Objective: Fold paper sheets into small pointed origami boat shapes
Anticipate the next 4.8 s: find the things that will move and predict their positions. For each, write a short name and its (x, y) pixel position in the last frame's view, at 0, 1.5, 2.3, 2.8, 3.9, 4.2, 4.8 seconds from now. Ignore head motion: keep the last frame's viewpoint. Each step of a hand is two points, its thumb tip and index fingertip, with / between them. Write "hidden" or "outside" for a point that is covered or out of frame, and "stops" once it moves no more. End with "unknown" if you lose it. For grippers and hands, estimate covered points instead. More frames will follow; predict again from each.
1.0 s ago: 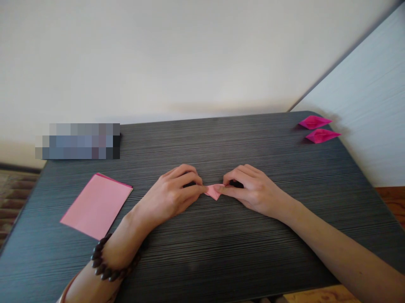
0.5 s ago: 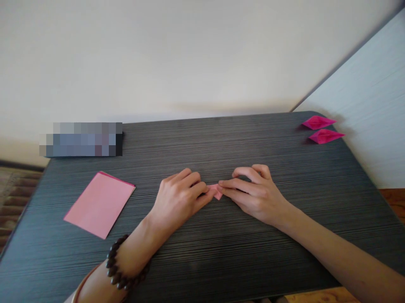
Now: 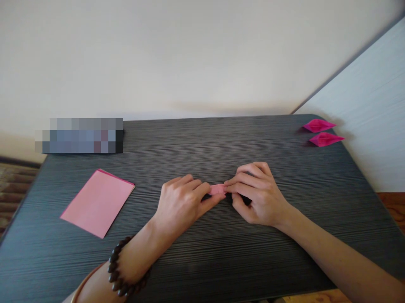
left hand: (219, 195)/(203, 200) (219, 189)/(218, 183) (218, 190)/(221, 186) (216, 185)/(217, 199) (220, 194)/(224, 205) (213, 195)/(222, 206) (223, 199)/(222, 195)
right hand: (234, 191)/(227, 193) (225, 187)/(224, 184) (228, 187)/(229, 193) (231, 191)/(232, 199) (230, 191)/(235, 200) (231, 192)/(233, 202) (227, 195)/(231, 201)

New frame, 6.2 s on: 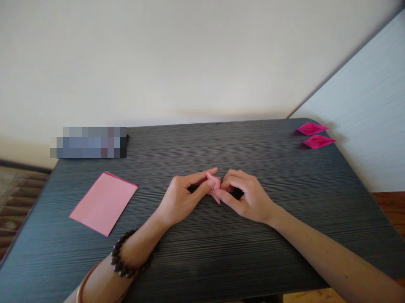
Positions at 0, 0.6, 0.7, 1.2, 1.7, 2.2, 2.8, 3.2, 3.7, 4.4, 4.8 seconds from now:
left hand: (214, 183)/(220, 183) (217, 184)/(218, 175) (216, 185)/(218, 174) (213, 187)/(219, 171) (206, 187)/(211, 177) (210, 186)/(211, 183) (212, 183)/(205, 173) (206, 182)/(200, 191) (209, 185)/(204, 188) (206, 185)/(206, 187) (208, 189)/(205, 191)
right hand: (218, 193)/(225, 197) (220, 190)/(221, 190) (222, 190)/(221, 191) (221, 187)/(223, 192) (224, 186)/(225, 193) (221, 187)/(223, 190) (222, 186)/(225, 194) (221, 185)/(226, 193) (217, 185)/(226, 194) (217, 187)/(228, 197) (217, 187)/(228, 197)

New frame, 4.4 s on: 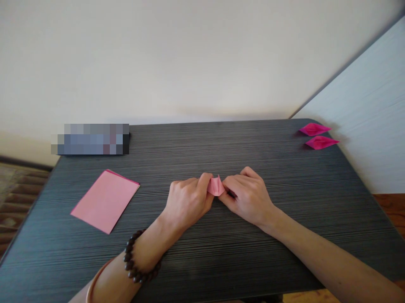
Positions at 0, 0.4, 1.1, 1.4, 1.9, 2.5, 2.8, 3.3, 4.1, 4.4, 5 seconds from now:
left hand: (208, 184)/(208, 186) (210, 188)/(207, 190) (216, 189)/(216, 173) (218, 191)/(217, 181) (215, 185)/(214, 188) (217, 192)/(216, 193) (220, 194)/(216, 201) (221, 194)/(219, 196) (214, 181)/(216, 186) (213, 178)/(215, 181) (215, 181)/(214, 180)
right hand: (219, 186)/(230, 196) (219, 187)/(230, 197) (225, 180)/(234, 189) (223, 184)/(233, 192) (226, 185)/(224, 180) (220, 188)/(218, 187) (219, 189)/(218, 189) (221, 183)/(220, 183) (222, 186)/(221, 191) (221, 188)/(225, 193) (216, 193)/(229, 199)

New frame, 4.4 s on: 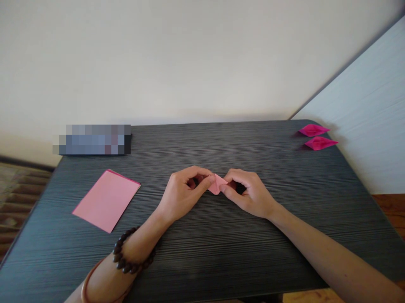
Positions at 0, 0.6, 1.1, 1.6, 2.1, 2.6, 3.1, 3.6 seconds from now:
light pink folded origami paper: (216, 184) (216, 187) (219, 177) (218, 180) (216, 185) (216, 184) (214, 172) (213, 168)
left hand: (213, 178)/(215, 181) (215, 181)/(214, 180) (212, 177)/(212, 171) (213, 177)/(212, 176) (214, 180)/(215, 181) (215, 180)/(217, 185) (201, 166)/(199, 169) (194, 165)/(192, 166)
right hand: (221, 188)/(225, 193) (216, 193)/(229, 198) (218, 187)/(230, 195) (219, 188)/(231, 197) (223, 182)/(221, 183) (223, 184)/(219, 183) (232, 173)/(229, 171) (236, 171)/(234, 170)

